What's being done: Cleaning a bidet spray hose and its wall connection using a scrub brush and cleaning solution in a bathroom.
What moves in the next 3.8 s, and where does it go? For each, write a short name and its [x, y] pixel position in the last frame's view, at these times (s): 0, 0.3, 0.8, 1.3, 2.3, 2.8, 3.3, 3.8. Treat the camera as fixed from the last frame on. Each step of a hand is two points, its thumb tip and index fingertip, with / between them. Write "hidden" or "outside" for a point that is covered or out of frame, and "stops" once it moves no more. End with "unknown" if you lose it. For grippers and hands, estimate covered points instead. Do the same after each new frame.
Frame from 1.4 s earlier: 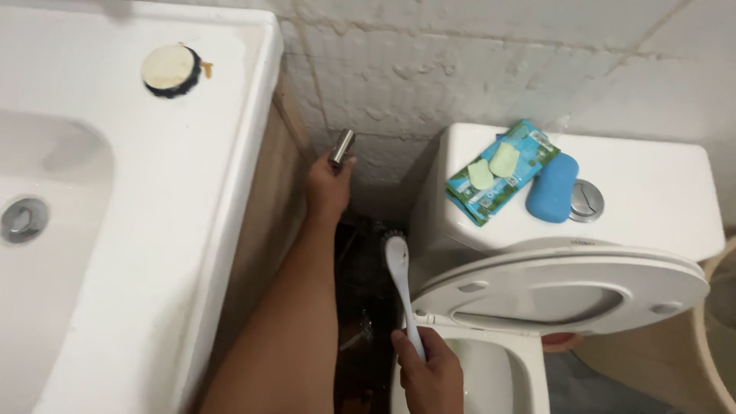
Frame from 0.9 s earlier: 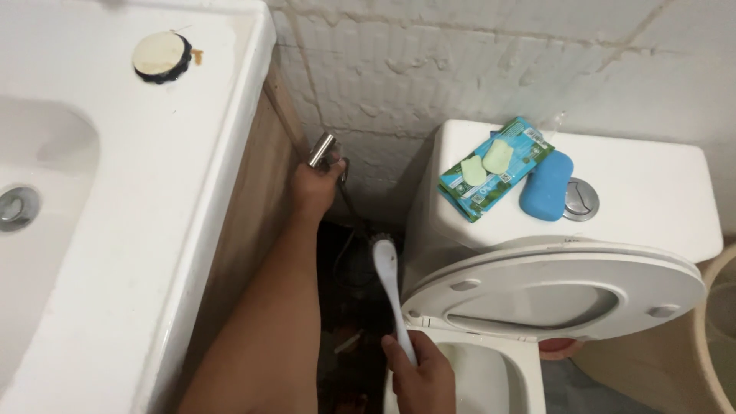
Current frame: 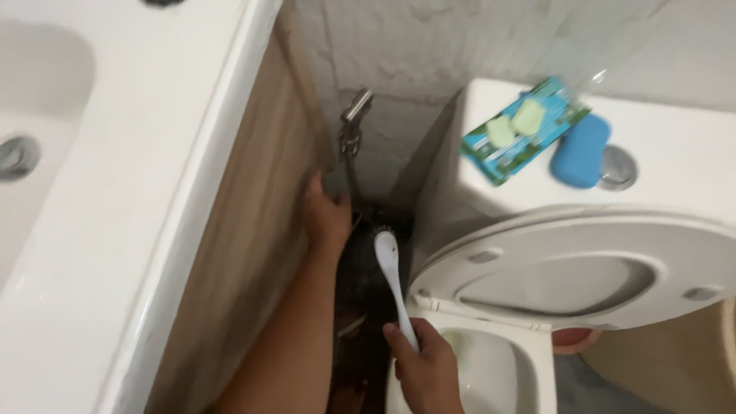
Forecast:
white scrub brush: [396, 287] [377, 312] [349, 346] [361, 339] [385, 405] hidden hidden hidden
pink paddle scrubber with cream handle: [350, 328] [350, 328] [350, 328] [346, 309] outside hidden hidden hidden
left hand: [346, 192]/[320, 170] [334, 278]/[320, 258] [335, 324]/[341, 306] [352, 306]/[343, 302] outside unknown
right hand: [390, 327]/[390, 331] [374, 348]/[375, 357] [346, 369]/[346, 381] [357, 360]/[355, 373] outside unknown

